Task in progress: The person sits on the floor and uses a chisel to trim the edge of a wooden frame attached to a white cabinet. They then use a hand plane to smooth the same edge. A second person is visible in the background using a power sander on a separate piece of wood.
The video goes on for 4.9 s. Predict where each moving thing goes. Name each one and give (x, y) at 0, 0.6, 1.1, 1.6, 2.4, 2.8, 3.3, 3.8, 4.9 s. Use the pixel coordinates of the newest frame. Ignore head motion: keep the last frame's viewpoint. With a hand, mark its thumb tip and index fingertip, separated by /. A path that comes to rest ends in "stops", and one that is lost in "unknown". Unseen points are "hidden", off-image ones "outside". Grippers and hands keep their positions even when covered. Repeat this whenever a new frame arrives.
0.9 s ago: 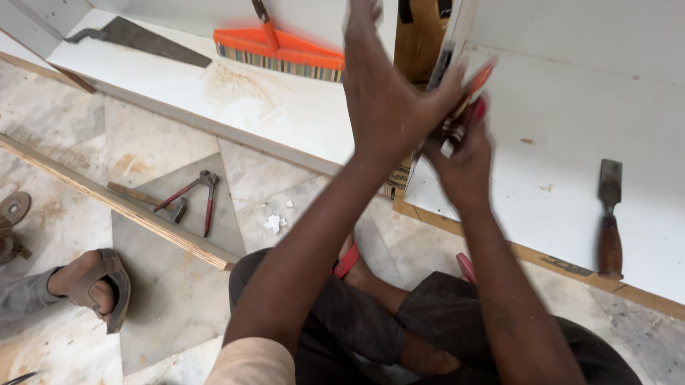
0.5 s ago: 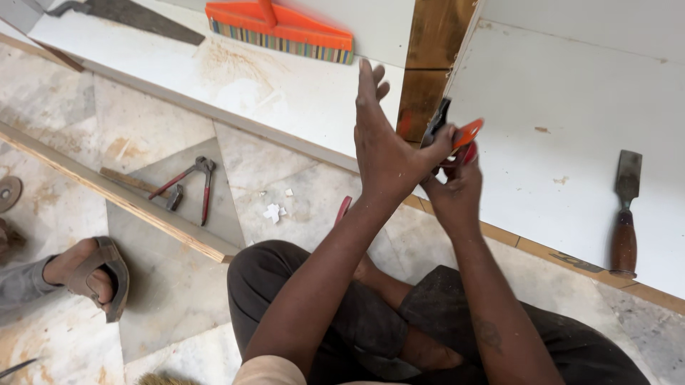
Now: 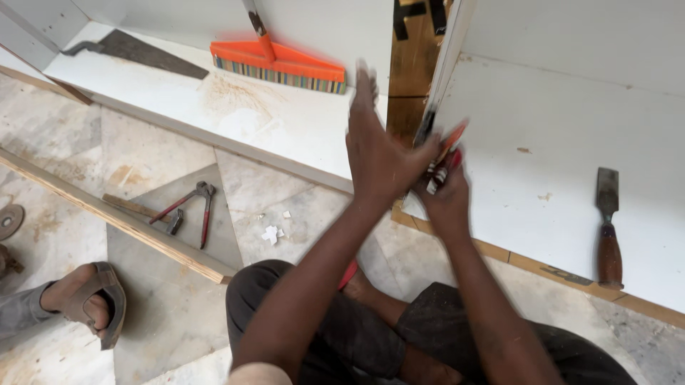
black and orange hand plane: (440, 152) (435, 158) (441, 137) (420, 189) (419, 184) (416, 191) (421, 186) (419, 187) (430, 158)
left hand: (438, 131)/(360, 69) (430, 150)/(371, 92) (436, 139)/(372, 82) (420, 181)/(372, 138) (418, 180)/(373, 137) (417, 183)/(370, 139) (422, 176)/(370, 128) (421, 181)/(373, 135) (427, 159)/(363, 100)
right hand: (408, 179)/(437, 142) (405, 189)/(427, 160) (408, 179)/(429, 149) (398, 210)/(411, 188) (396, 205)/(411, 184) (395, 208)/(409, 189) (396, 201)/(416, 178) (394, 207)/(412, 183) (399, 189)/(425, 161)

